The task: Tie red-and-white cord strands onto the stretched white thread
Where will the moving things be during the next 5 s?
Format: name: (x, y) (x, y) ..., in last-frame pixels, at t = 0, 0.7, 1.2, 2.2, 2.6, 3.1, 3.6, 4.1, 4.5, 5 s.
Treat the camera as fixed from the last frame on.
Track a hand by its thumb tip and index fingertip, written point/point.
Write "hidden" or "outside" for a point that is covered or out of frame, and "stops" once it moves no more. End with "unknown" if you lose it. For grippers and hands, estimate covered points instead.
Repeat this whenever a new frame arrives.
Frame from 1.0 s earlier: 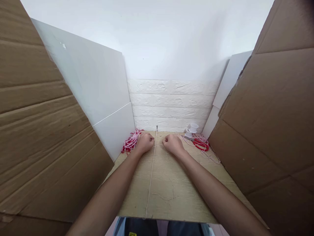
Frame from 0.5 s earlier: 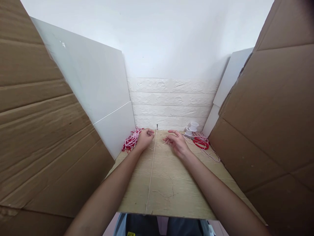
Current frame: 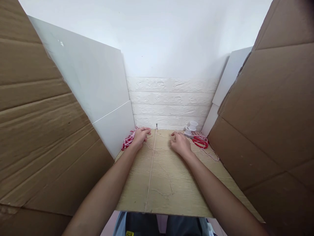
thin pale pink cord strand: (163, 133) (154, 149) (154, 147) (162, 135) (156, 141) (156, 143) stops
left hand: (151, 130)/(151, 131) (152, 131)/(151, 131) (152, 130)/(151, 132) (152, 129)/(152, 130) (153, 131)/(155, 131) (156, 131)/(160, 135) (156, 131)/(161, 135) (158, 135)/(160, 137) (157, 135)/(157, 137) (158, 136)/(156, 137)
right hand: (173, 141)/(172, 136) (159, 151)/(157, 150) (157, 145)/(157, 149) (176, 137)/(177, 137) (160, 144)/(156, 142) (156, 147)/(152, 137) (160, 142)/(156, 138) (163, 139)/(158, 138) (163, 140)/(157, 139) (163, 138)/(157, 140)

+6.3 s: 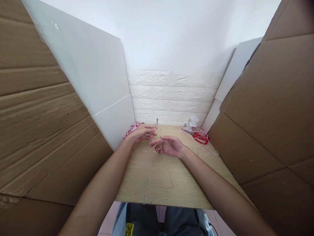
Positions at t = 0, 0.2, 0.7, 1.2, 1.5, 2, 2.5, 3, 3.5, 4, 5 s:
thin pale pink cord strand: (152, 147) (152, 148) (154, 146) (155, 144) (156, 144) (159, 138) (160, 139) (161, 139) (161, 138) (167, 138) (167, 142)
left hand: (156, 130)/(157, 130) (156, 131)/(159, 133) (155, 136)/(159, 138) (155, 136)/(158, 135) (155, 135)/(157, 133) (153, 134)/(155, 131) (152, 134)/(154, 131) (152, 134)/(155, 131) (153, 137)/(154, 136) (153, 140)/(155, 139) (152, 144)/(153, 143)
right hand: (161, 137)/(153, 144) (161, 136)/(153, 144) (163, 135)/(158, 140) (163, 135)/(159, 140) (163, 136)/(161, 139) (164, 134)/(165, 139) (165, 133)/(168, 138) (166, 132)/(171, 138) (169, 131)/(177, 138) (182, 122)/(193, 133) (184, 150)/(182, 147)

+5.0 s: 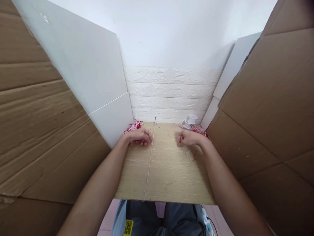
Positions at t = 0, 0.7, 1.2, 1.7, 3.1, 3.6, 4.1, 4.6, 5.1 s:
thin pale pink cord strand: (166, 140) (163, 141) (157, 146) (155, 148) (152, 145) (152, 143) (152, 142) (151, 146) (152, 148)
right hand: (182, 147)/(180, 145) (172, 143)/(171, 143) (163, 151)/(162, 152) (161, 151)/(161, 153) stops

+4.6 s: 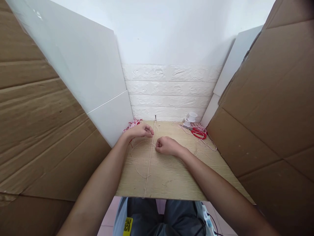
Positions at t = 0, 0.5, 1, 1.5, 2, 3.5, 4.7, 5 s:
left hand: (152, 137)/(152, 135) (151, 145)/(150, 143) (150, 135)/(149, 134) (148, 131)/(145, 131) (146, 122)/(144, 123) (152, 141)/(146, 141) (151, 145)/(148, 142) (151, 146)/(147, 144)
right hand: (159, 149)/(158, 151) (159, 149)/(158, 151) (159, 149)/(158, 151) (159, 149)/(159, 150) (159, 147)/(158, 147) (161, 140)/(157, 135) (160, 143)/(155, 137) (158, 144)/(155, 142)

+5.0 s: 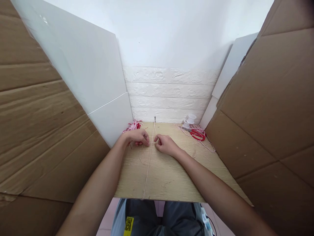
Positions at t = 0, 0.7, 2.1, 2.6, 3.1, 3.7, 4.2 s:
left hand: (151, 147)/(147, 145) (151, 145)/(148, 144) (149, 142)/(148, 144) (147, 140)/(146, 143) (147, 140)/(146, 141) (146, 139)/(143, 141) (150, 137)/(151, 138)
right hand: (157, 145)/(155, 143) (156, 145)/(155, 145) (157, 143)/(156, 143) (158, 142)/(159, 143) (160, 140)/(160, 141) (162, 140)/(162, 142) (157, 138)/(156, 137)

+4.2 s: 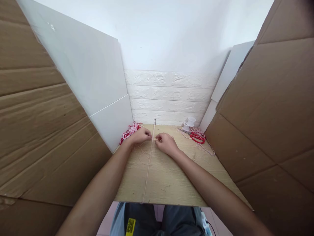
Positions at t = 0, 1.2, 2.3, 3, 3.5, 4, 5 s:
thin pale pink cord strand: (154, 140) (153, 138) (154, 134) stops
left hand: (150, 139)/(151, 140) (148, 136)/(146, 138) (149, 134)/(151, 134) (150, 134)/(151, 135) (148, 133)/(148, 135) (150, 132)/(152, 131) (150, 132)/(151, 133)
right hand: (157, 141)/(156, 140) (160, 139)/(159, 141) (159, 132)/(161, 137) (159, 134)/(157, 135) (161, 133)/(160, 135) (157, 130)/(157, 133) (158, 132)/(157, 133)

